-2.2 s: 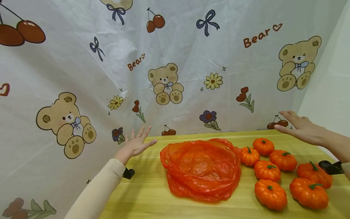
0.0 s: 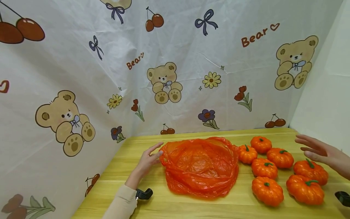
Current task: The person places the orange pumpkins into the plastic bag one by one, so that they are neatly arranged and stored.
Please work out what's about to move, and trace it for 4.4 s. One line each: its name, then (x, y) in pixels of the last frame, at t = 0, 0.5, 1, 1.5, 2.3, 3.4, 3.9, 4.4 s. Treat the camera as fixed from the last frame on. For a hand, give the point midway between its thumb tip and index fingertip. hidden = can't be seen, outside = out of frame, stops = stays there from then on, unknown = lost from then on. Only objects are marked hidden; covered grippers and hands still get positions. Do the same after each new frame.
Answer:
orange pumpkin with green stem: (311, 172) (311, 172) (311, 172) (311, 172) (310, 170) (306, 154) (290, 146) (269, 140)
left hand: (165, 148) (168, 151) (170, 155) stops
right hand: (302, 143) (304, 152) (306, 162) (308, 167) (313, 168) (309, 148) (294, 143) (275, 137)

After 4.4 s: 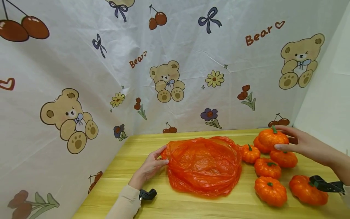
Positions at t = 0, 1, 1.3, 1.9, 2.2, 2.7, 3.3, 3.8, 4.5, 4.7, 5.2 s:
orange pumpkin with green stem: (273, 139) (247, 136) (239, 135) (224, 135) (216, 134) (202, 140) (190, 146) (183, 148) (178, 148) (177, 148) (175, 147)
right hand: (279, 136) (250, 134) (240, 134) (225, 135) (218, 135) (203, 140) (190, 147) (185, 150) (181, 149) (179, 148) (178, 148)

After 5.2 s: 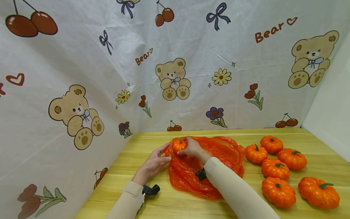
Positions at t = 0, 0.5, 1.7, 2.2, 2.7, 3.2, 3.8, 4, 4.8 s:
right hand: (183, 147) (186, 146) (206, 144) (223, 146) (243, 146) (264, 151) (287, 158) (294, 160) (305, 172)

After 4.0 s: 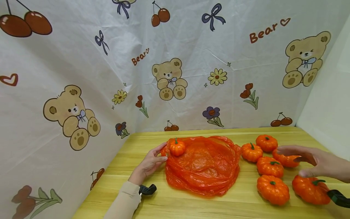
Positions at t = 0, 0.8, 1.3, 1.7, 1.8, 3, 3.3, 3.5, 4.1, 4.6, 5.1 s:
orange pumpkin with green stem: (311, 190) (311, 190) (311, 190) (312, 190) (312, 190) (310, 178) (306, 168) (300, 162) (272, 147) (252, 140) (233, 135)
right hand: (288, 158) (299, 169) (302, 175) (306, 180) (306, 180) (308, 172) (302, 163) (295, 158) (270, 144) (250, 137) (230, 134)

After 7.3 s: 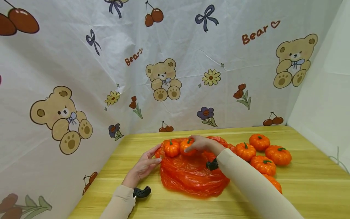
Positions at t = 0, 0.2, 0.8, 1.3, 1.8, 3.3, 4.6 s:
right hand: (188, 146) (188, 147) (189, 147) (189, 145) (192, 145) (203, 147) (245, 157)

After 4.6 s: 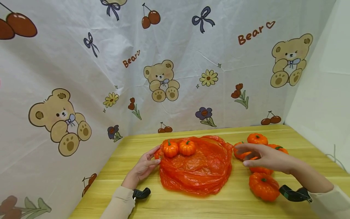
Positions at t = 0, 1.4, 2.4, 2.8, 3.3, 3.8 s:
orange pumpkin with green stem: (264, 187) (264, 187) (263, 191) (264, 188) (255, 174) (242, 161)
right hand: (243, 156) (260, 184) (263, 193) (263, 188) (252, 175) (237, 161)

